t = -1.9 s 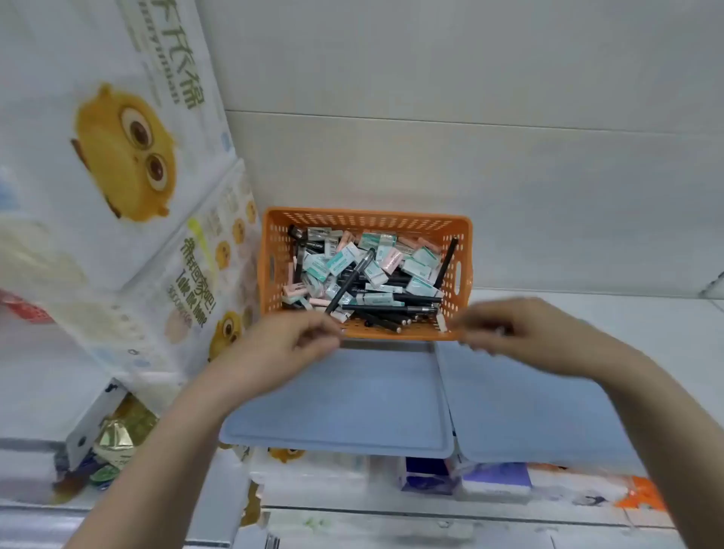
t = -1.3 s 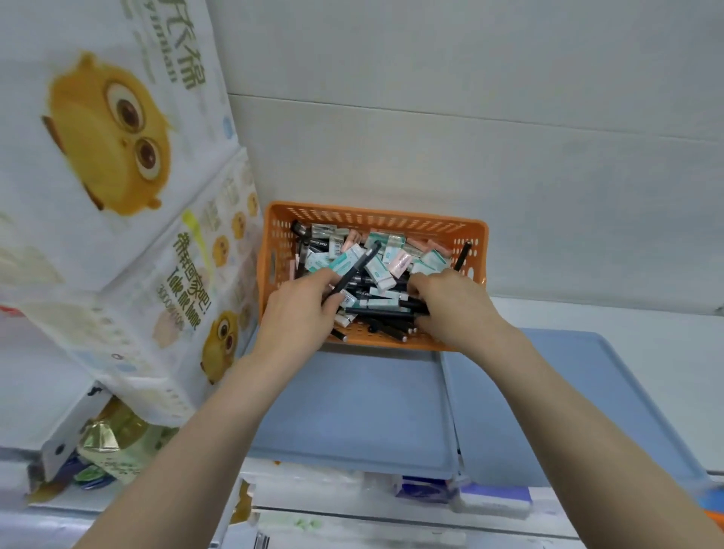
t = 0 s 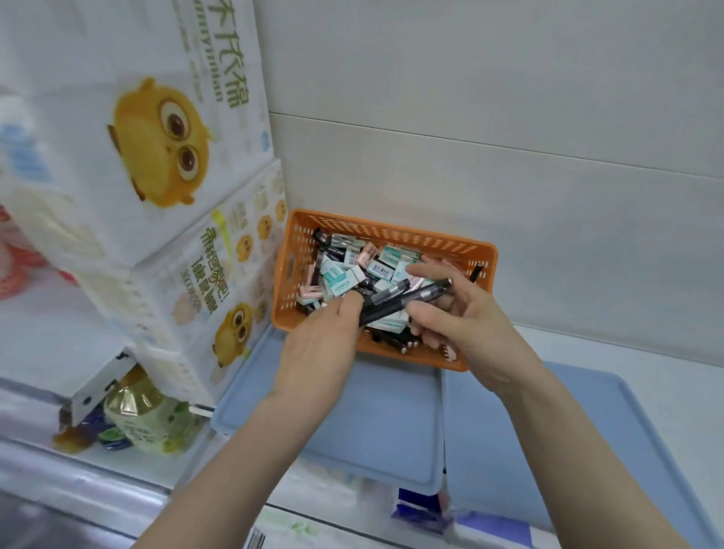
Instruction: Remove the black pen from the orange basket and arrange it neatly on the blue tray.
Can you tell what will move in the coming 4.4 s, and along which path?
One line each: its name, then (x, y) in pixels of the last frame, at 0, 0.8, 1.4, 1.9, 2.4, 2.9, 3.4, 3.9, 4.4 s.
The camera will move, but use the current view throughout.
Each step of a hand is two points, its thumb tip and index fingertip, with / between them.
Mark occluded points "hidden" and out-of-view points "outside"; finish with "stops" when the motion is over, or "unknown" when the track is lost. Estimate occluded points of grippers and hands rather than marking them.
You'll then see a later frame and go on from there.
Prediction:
first bunch of black pens: (398, 302) (276, 358) (277, 356) (277, 356) (277, 356) (277, 356) (277, 356) hidden hidden
second bunch of black pens: hidden hidden hidden (419, 310) (339, 274) (358, 270) (391, 256) (354, 280) (319, 333)
left hand: (345, 331)/(349, 318) (266, 407)/(257, 382) (350, 352)/(358, 321) (392, 343)/(407, 332) (329, 255)/(337, 250) (345, 244)/(353, 235) (370, 242)/(375, 226) (349, 252)/(362, 260) (317, 317)/(319, 311)
right hand: (409, 305)/(406, 275) (386, 301)/(378, 301) (430, 330)/(426, 317) (443, 326)/(433, 317) (419, 293)/(417, 294) (411, 262)/(411, 257) (375, 257)/(378, 250) (420, 327)/(371, 276) (337, 376)/(329, 323)

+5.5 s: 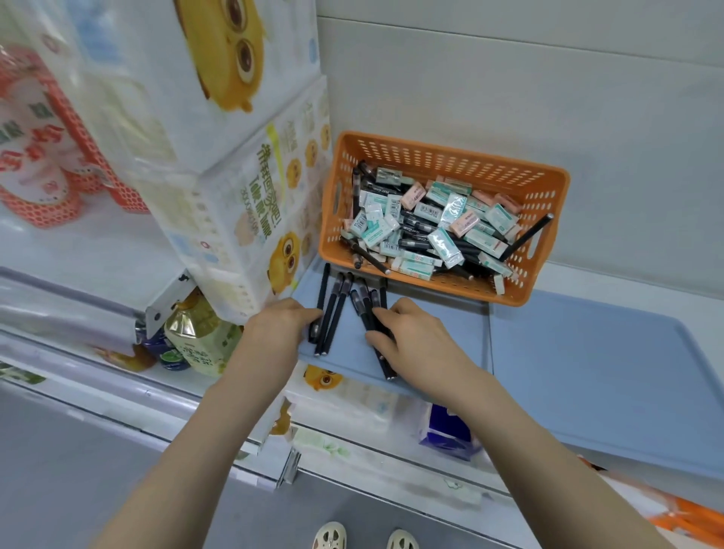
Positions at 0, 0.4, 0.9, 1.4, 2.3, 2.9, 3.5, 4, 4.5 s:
first bunch of black pens: (329, 311) (338, 317) (342, 317) (339, 299) (312, 301) stops
second bunch of black pens: (374, 328) (378, 332) (376, 333) (360, 305) (343, 296) stops
blue plastic tray: (611, 376) (611, 376) (611, 376) (611, 376) (611, 376) (611, 376) (611, 376) (656, 403) (672, 404)
green and white eraser: hidden hidden hidden hidden (448, 241) (579, 255) (543, 317) (559, 310) (583, 307)
green and white eraser: hidden hidden hidden hidden hidden (440, 220) (493, 313) (528, 337) (588, 324)
left hand: (294, 338)/(321, 310) (324, 342)/(332, 334) (340, 297)/(317, 297) (366, 329)/(344, 279) (419, 260)/(420, 244) (436, 220)/(438, 213) (481, 311)/(491, 306) (512, 338)/(523, 328) (529, 355)/(550, 336)
right hand: (368, 332)/(376, 318) (379, 336)/(378, 310) (381, 339)/(379, 305) (415, 296)/(386, 285) (439, 265)/(435, 219) (539, 267)/(559, 260) (545, 326)/(536, 311) (562, 321)/(552, 305) (592, 335)/(596, 315)

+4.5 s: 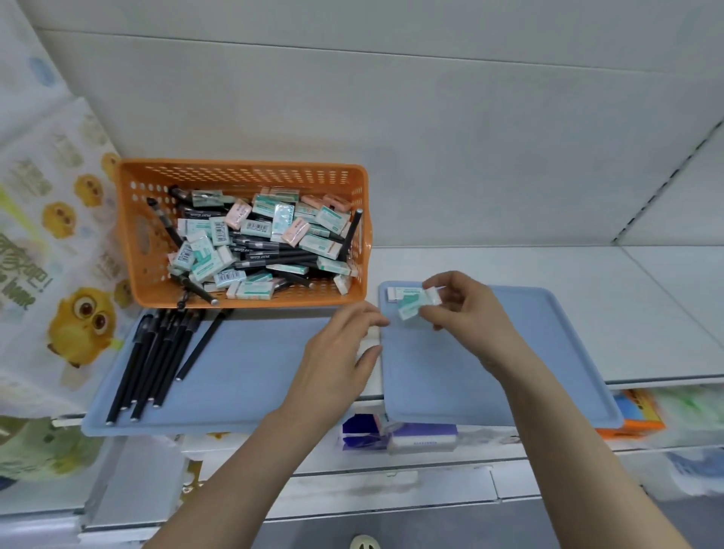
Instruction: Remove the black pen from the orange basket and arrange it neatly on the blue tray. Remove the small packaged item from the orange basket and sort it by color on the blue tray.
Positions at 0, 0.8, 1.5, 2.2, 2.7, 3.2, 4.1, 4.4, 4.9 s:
green and white eraser: (419, 302) (397, 299) (392, 308) hidden hidden (401, 307) stops
green and white eraser: hidden hidden hidden (313, 243) (319, 253) (407, 333) (404, 323) stops
green and white eraser: hidden hidden hidden (258, 285) (271, 259) (334, 309) (407, 342) stops
left hand: (375, 347)/(387, 324) (402, 381)/(400, 351) (402, 382)/(402, 350) (253, 293)/(248, 276) (269, 267)/(266, 249) (330, 318)/(335, 294) (387, 366)/(389, 337) (361, 355)/(370, 334) (298, 235)/(281, 189)
right hand: (424, 311)/(423, 292) (402, 307)/(394, 294) (400, 312)/(390, 293) (340, 280)/(323, 259) (330, 245)/(314, 222) (405, 339)/(406, 323) (412, 345)/(409, 332) (414, 305)/(406, 299) (323, 232)/(320, 201)

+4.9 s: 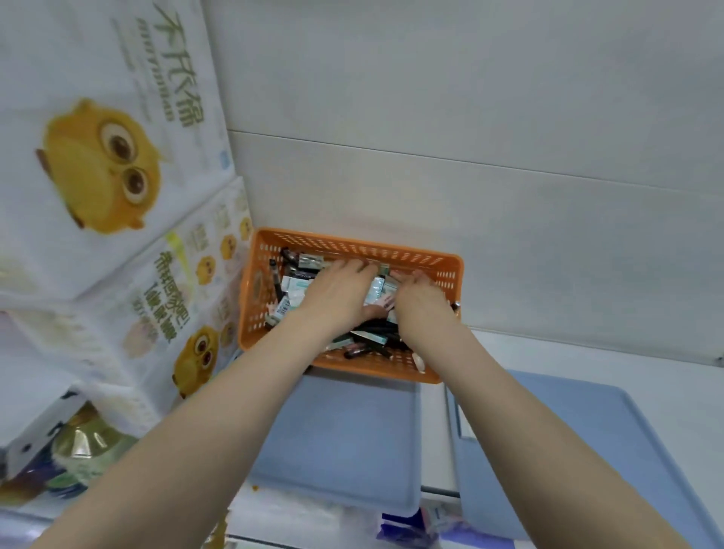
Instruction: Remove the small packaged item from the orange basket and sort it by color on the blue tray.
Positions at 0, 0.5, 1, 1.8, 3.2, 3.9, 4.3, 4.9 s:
green and white eraser: hidden hidden (380, 284) (487, 384) (483, 445) stops
green and white eraser: (374, 290) hidden hidden (405, 373) (493, 473) stops
green and white eraser: hidden hidden hidden hidden hidden (433, 446) (453, 430) (499, 419)
green and white eraser: hidden hidden hidden hidden hidden (429, 467) (441, 448) (485, 422)
pink eraser: (378, 298) (374, 292) (370, 315) (360, 369) (412, 438) (459, 435) (536, 412) (550, 398)
left hand: (385, 308)/(375, 263) (382, 304)/(381, 273) (351, 276)/(368, 264) (390, 379)/(392, 365) (443, 436)/(448, 435) (452, 426)/(462, 409) (456, 442)/(468, 409) (500, 437)/(511, 397)
right hand: (410, 309)/(410, 279) (410, 305)/(399, 280) (395, 277)/(391, 267) (498, 396)/(499, 383) (491, 486)/(493, 460) (459, 443)/(460, 436) (549, 420)/(540, 407) (536, 405)/(546, 394)

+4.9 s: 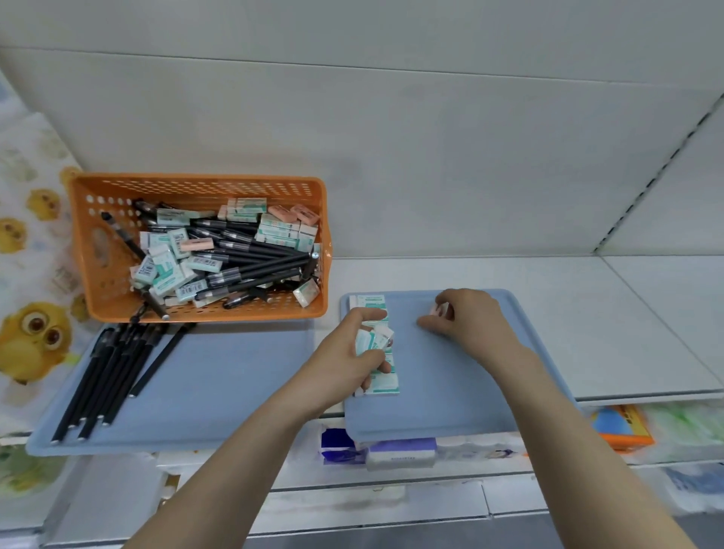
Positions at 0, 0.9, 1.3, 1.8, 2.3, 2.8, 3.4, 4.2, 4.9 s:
green and white eraser: (378, 337) (422, 332) (397, 356) (379, 408) (384, 405) stops
green and white eraser: (363, 343) (339, 343) (317, 358) (322, 365) (370, 348) (385, 300) hidden hidden hidden
left hand: (378, 353)/(387, 314) (353, 339)/(352, 315) (319, 358)/(329, 350) (322, 364)/(328, 349) (354, 357)/(358, 326) (369, 358)/(364, 329) (231, 275)/(239, 251) (239, 223)/(237, 206) (215, 215)/(215, 195)
right hand: (425, 318)/(438, 306) (428, 312)/(412, 307) (377, 364)/(374, 344) (380, 420)/(374, 404) (379, 351)/(372, 336) (375, 303)/(371, 290) (324, 262)/(309, 252) (273, 240)/(283, 222) (257, 241)/(262, 214)

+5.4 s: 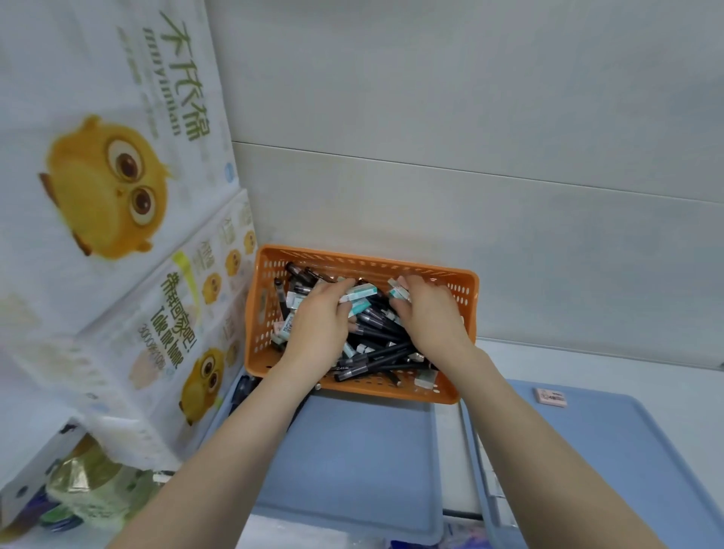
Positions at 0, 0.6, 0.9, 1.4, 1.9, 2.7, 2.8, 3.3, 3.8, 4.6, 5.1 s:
orange plastic basket: (361, 323) (359, 338) (359, 338) (357, 339) stops
handful of green and white erasers: (359, 298) (366, 313) (368, 317) (368, 326) (364, 331) (513, 416) (526, 422) (541, 444) (549, 447) (541, 429) (539, 428)
pink eraser: hidden (408, 325) (408, 330) (394, 322) (396, 341) (574, 454) (574, 455) (576, 437) (579, 434) (593, 430) (587, 428)
pink eraser: hidden (399, 307) (401, 310) (410, 344) (421, 384) (629, 449) (635, 439) hidden hidden (580, 441) (564, 450)
left hand: (344, 296)/(352, 274) (370, 318)/(364, 294) (374, 322)/(367, 293) (393, 334)/(376, 297) (384, 337)/(384, 310) (530, 426)/(532, 407) (546, 433)/(547, 416) (563, 454)/(562, 434) (580, 459)/(570, 437) (577, 450)/(557, 416) (575, 450)/(553, 413)
right hand: (395, 295)/(401, 273) (381, 322)/(386, 308) (380, 324)/(387, 306) (387, 332)/(372, 318) (409, 345)/(390, 333) (589, 441)/(581, 420) (606, 435)/(594, 420) (569, 435)/(580, 440) (560, 430)/(565, 422) (604, 469)/(577, 433) (583, 439)/(561, 429)

